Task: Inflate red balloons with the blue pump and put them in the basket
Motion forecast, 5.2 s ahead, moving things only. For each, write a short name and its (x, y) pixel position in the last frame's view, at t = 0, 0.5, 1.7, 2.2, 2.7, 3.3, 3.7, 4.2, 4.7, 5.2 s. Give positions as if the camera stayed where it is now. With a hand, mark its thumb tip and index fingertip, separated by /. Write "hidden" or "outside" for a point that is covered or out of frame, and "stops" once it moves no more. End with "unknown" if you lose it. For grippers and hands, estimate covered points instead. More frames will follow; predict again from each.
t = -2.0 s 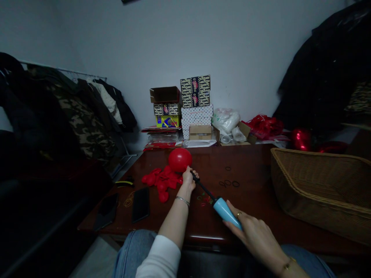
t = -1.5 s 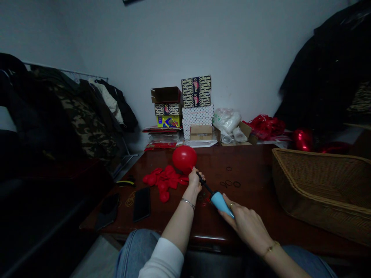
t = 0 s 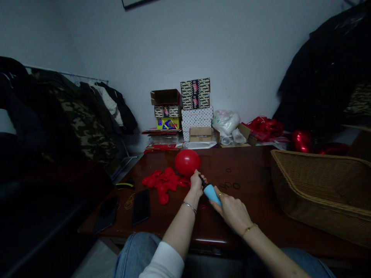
inflated red balloon: (187, 162) (178, 164) (180, 162) (190, 162) (183, 164) (183, 164) (186, 165) (180, 162) (185, 164) (186, 164)
blue hand pump: (215, 198) (229, 219) (226, 215) (222, 205) (218, 205) (228, 216) (214, 199) (230, 219) (224, 210) (219, 204)
left hand: (197, 170)/(200, 174) (189, 169)/(191, 172) (189, 167)/(191, 172) (199, 171)/(202, 175) (194, 170)/(196, 174) (192, 170)/(195, 174) (196, 171)/(199, 175) (191, 168)/(193, 172) (196, 171)/(199, 175) (196, 170)/(199, 175)
right hand: (213, 201)/(215, 187) (231, 224)/(227, 206) (227, 221)/(224, 202) (221, 208)/(222, 194) (217, 209)/(218, 194) (229, 221)/(226, 204) (213, 201)/(214, 188) (232, 225)/(229, 206) (224, 212)/(222, 197) (218, 209)/(219, 194)

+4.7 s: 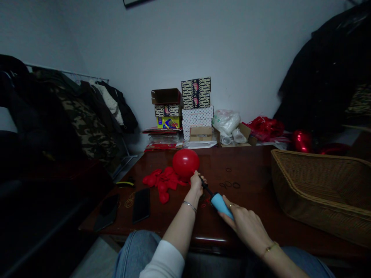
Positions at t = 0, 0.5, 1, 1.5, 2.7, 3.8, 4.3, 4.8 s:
blue hand pump: (224, 208) (219, 203) (233, 221) (216, 200) (218, 200) (219, 203) (223, 213) (230, 219)
right hand: (224, 211)/(222, 196) (218, 208)/(219, 193) (235, 226)/(230, 208) (215, 204)/(216, 191) (217, 204)/(218, 190) (218, 206)/(219, 192) (225, 218)/(223, 201) (231, 223)/(227, 206)

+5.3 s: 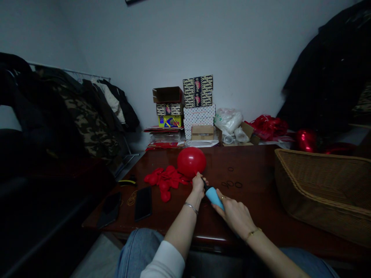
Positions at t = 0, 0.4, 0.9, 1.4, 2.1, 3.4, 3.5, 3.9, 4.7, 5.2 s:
inflated red balloon: (191, 162) (184, 163) (183, 163) (191, 162) (183, 162) (181, 158) (181, 158) (191, 154) (184, 156) (190, 157)
blue hand pump: (217, 201) (229, 216) (230, 215) (218, 202) (236, 224) (234, 219) (233, 216) (217, 194) (234, 219) (218, 198)
left hand: (199, 172)/(202, 176) (194, 171)/(196, 174) (194, 171)/(196, 174) (199, 172)/(202, 176) (192, 170)/(195, 174) (193, 164)/(196, 168) (194, 163)/(197, 167) (199, 165)/(202, 169) (195, 165)/(198, 169) (200, 167)/(202, 171)
right hand: (217, 203)/(217, 190) (231, 222)/(228, 204) (232, 221)/(228, 204) (218, 206)/(218, 192) (239, 229)/(233, 211) (236, 225)/(232, 207) (234, 222)/(231, 204) (216, 197)/(217, 184) (236, 224)/(232, 206) (217, 200)/(218, 187)

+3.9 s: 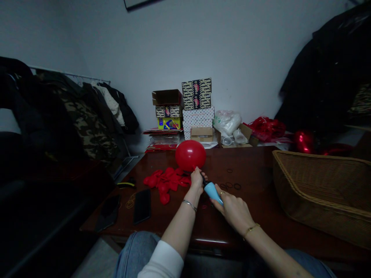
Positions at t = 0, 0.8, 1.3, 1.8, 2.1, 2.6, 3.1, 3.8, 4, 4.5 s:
inflated red balloon: (190, 156) (183, 158) (189, 159) (182, 159) (182, 161) (187, 160) (182, 159) (185, 158) (187, 159) (178, 159)
blue hand pump: (216, 196) (232, 221) (217, 199) (233, 222) (228, 215) (217, 200) (237, 225) (214, 196) (216, 199) (236, 224)
right hand: (215, 199)/(216, 186) (234, 226)/(231, 208) (216, 202)/(217, 188) (236, 228)/(232, 209) (230, 219)/(227, 202) (216, 204)/(217, 189) (239, 232)/(235, 212) (213, 199)/(214, 186) (216, 204)/(217, 189) (240, 232)/(234, 212)

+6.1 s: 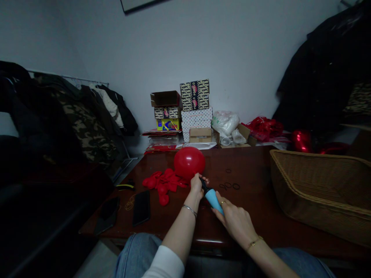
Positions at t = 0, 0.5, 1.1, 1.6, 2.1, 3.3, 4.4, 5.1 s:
inflated red balloon: (189, 163) (184, 165) (182, 165) (185, 164) (188, 165) (214, 172) (216, 187) (202, 206)
blue hand pump: (216, 203) (218, 206) (235, 213) (250, 193) (253, 191) (261, 200) stops
left hand: (200, 172)/(201, 176) (198, 173)/(198, 175) (193, 172)/(194, 174) (195, 175)/(196, 179) (195, 177)/(196, 183) (212, 185)/(207, 193) (207, 180)/(208, 178) (205, 194)/(209, 192)
right hand: (217, 208)/(217, 193) (219, 212)/(217, 196) (238, 218)/(236, 201) (250, 196)/(253, 188) (252, 193)/(256, 188) (211, 185)/(205, 173) (217, 184)/(217, 175) (205, 207)/(207, 175)

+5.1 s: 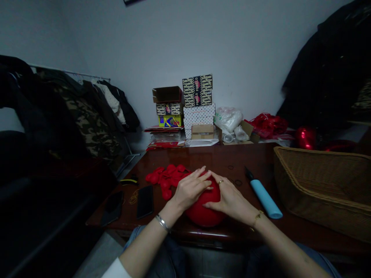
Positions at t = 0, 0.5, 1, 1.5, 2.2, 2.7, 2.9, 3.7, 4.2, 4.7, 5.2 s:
inflated red balloon: (205, 201) (195, 191) (186, 196) (190, 191) (191, 192) (193, 192) (191, 193) (190, 192) (193, 193) (190, 193) (189, 189)
small rubber band: hidden hidden hidden (203, 217) (200, 228) (203, 176) (198, 178) (200, 189) (197, 178) hidden hidden
left hand: (208, 189)/(212, 187) (191, 187)/(193, 180) (184, 190)/(189, 184) (187, 185)/(192, 180) (190, 186)/(194, 182) (194, 186)/(198, 181) (193, 186)/(198, 181) (192, 186)/(198, 181) (195, 189)/(201, 185) (191, 186)/(196, 180) (182, 189)/(189, 178)
right hand: (208, 202)/(210, 171) (203, 196)/(201, 180) (183, 204)/(188, 175) (204, 217)/(204, 212) (200, 232)/(197, 230) (207, 178)/(204, 179) (202, 179)/(199, 180) (201, 191)/(204, 202) (200, 180)/(196, 173) (194, 190)/(193, 171) (190, 188)/(184, 182)

